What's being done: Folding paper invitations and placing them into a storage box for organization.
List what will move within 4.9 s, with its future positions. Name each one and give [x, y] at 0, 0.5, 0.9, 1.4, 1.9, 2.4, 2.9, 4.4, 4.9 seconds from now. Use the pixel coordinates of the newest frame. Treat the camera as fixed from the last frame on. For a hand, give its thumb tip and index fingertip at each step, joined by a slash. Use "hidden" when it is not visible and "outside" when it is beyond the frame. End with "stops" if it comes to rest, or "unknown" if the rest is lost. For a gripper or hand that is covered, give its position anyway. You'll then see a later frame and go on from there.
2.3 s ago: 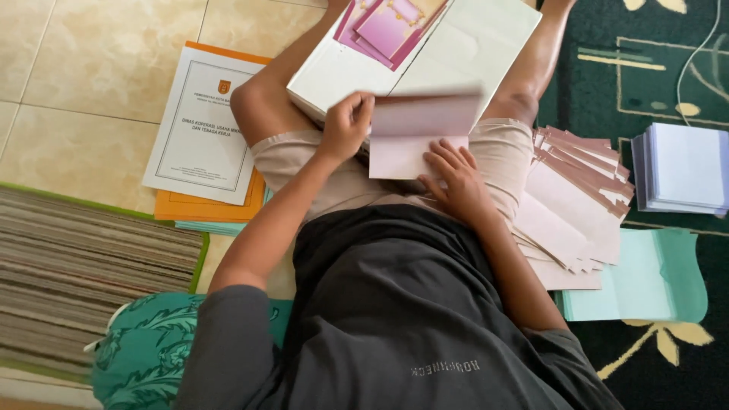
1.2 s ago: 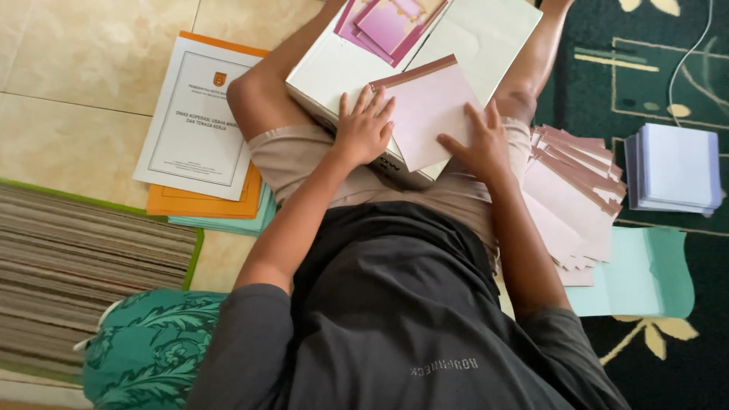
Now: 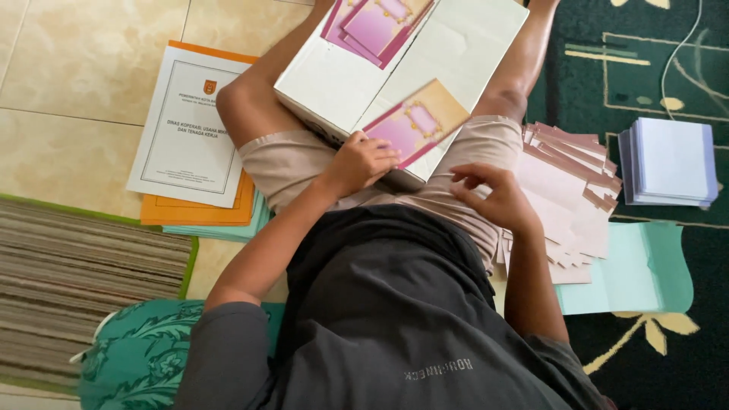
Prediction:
pink and gold invitation card: [417, 123] [405, 119] [396, 121] [395, 127] [550, 183] [546, 196] [546, 196] hidden hidden
pink and gold invitation card: [383, 20] [383, 20] [383, 20] [383, 20] [375, 14] [412, 106] [414, 122] [468, 139] [553, 206]
pink and gold invitation card: hidden hidden hidden hidden hidden [390, 34] [390, 34] [387, 39] [400, 107]
left hand: [395, 165]/[397, 159] [352, 96]/[351, 95] [393, 145]/[384, 118] [368, 127]/[366, 100] [396, 68]/[381, 37] [405, 171]/[396, 142] [398, 162]/[398, 157] [385, 93]/[376, 62] [393, 169]/[394, 133]
right hand: [452, 195]/[452, 171] [403, 188]/[401, 156] [399, 188]/[396, 162] [398, 135]/[411, 101] [539, 194]/[561, 189] [532, 173]/[548, 164] [451, 195]/[454, 180] [492, 157]/[505, 134] [554, 207]/[574, 203]

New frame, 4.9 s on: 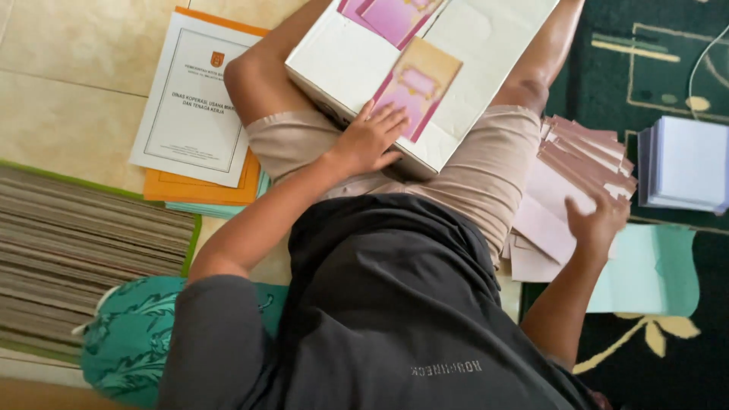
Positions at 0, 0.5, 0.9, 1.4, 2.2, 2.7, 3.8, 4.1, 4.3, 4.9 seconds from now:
pink and gold invitation card: [417, 89] [427, 102] [441, 108] [414, 90] [449, 112] [571, 203] stops
pink and gold invitation card: [399, 15] [399, 15] [399, 15] [399, 15] [399, 15] [411, 19] [436, 110] [417, 88] [419, 88] [435, 106]
left hand: [404, 153]/[408, 116] [401, 147]/[407, 139] [397, 108]/[396, 113] [395, 102]/[388, 76] [390, 94]/[384, 67] [425, 96]/[402, 55] [395, 108]/[396, 110] [409, 97]/[395, 61] [423, 150]/[406, 119] [388, 100]/[378, 65]
right hand: [565, 202]/[586, 199] [477, 187]/[475, 161] [422, 168]/[430, 138] [401, 178]/[418, 141] [449, 121]/[486, 90] [553, 209]/[590, 207] [414, 177]/[422, 139] [404, 171]/[412, 146] [411, 171]/[410, 147] [438, 124]/[463, 88]

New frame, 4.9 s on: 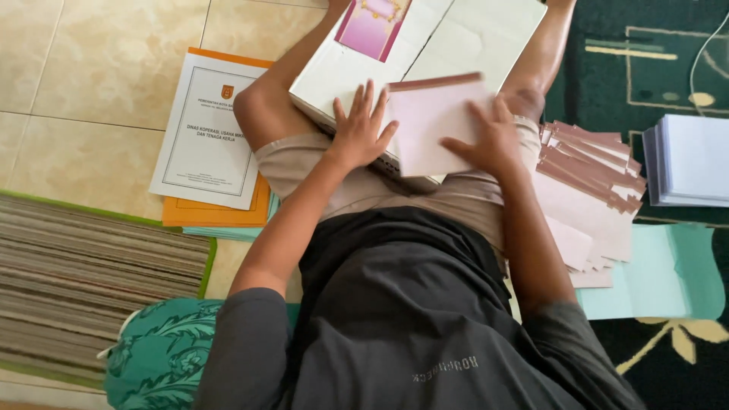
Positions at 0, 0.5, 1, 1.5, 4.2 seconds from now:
pink and gold invitation card: [440, 125] [587, 215] [587, 217] [587, 217] hidden
pink and gold invitation card: [374, 23] [399, 34] [430, 117] [419, 100] hidden
left hand: [395, 121]/[384, 88] [417, 98]/[397, 61] [409, 153]/[409, 152] [377, 76]/[358, 55] [382, 108]/[385, 95]
right hand: [445, 141]/[468, 105] [555, 224]/[582, 220] [503, 191]/[512, 167] [413, 177]/[413, 153] [588, 169]/[626, 187]

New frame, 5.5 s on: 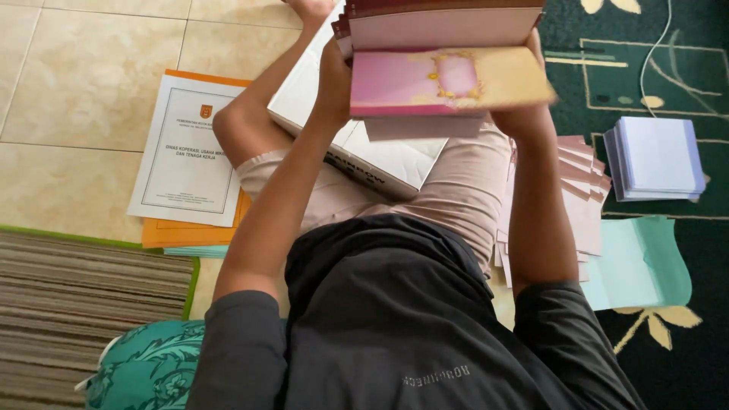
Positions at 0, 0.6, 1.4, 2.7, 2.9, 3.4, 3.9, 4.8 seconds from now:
thin stack of pink invitations: [442, 63] [420, 55] [410, 91] [414, 105] [400, 119] [392, 127] stops
thick fanned pile of pink invitations: [569, 207] [569, 207] [569, 207] [569, 207] [569, 207] [550, 206] [544, 205] [551, 205]
left hand: [397, 71]/[394, 55] [382, 58]/[367, 37] [382, 108]/[357, 71] [380, 114]/[363, 89] [369, 124]/[351, 83] [365, 129]/[345, 97] [366, 129]/[346, 98] [368, 130]/[362, 114]
right hand: [486, 66]/[504, 30] [445, 88]/[469, 49] [439, 107]/[447, 87] [430, 136]/[449, 112] [438, 143]/[438, 138] [548, 194]/[592, 200] [538, 189]/[572, 200] [542, 207]/[566, 203]

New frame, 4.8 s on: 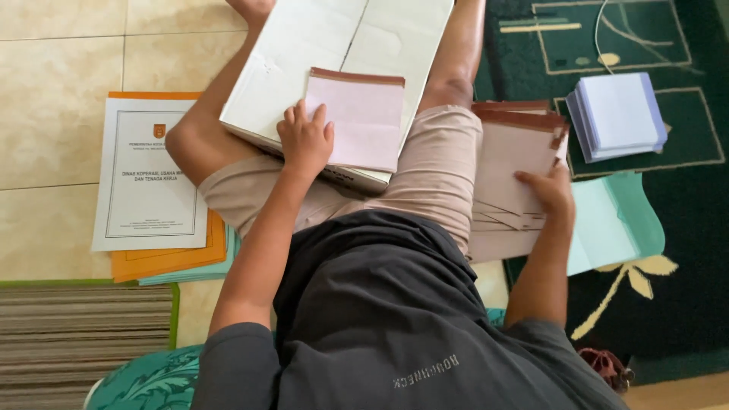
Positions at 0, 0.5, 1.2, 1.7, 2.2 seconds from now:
thick fanned pile of pink invitations: [518, 177] [562, 95] [548, 82] [525, 108] [504, 130]
left hand: [331, 123]/[323, 107] [427, 129]/[393, 63] [460, 81]/[443, 27] [448, 110]/[446, 66] [451, 127]/[447, 86]
right hand: [515, 178]/[537, 170] [583, 123]/[645, 117] [556, 129]/[614, 108] [537, 144]/[578, 111] [529, 147]/[556, 122]

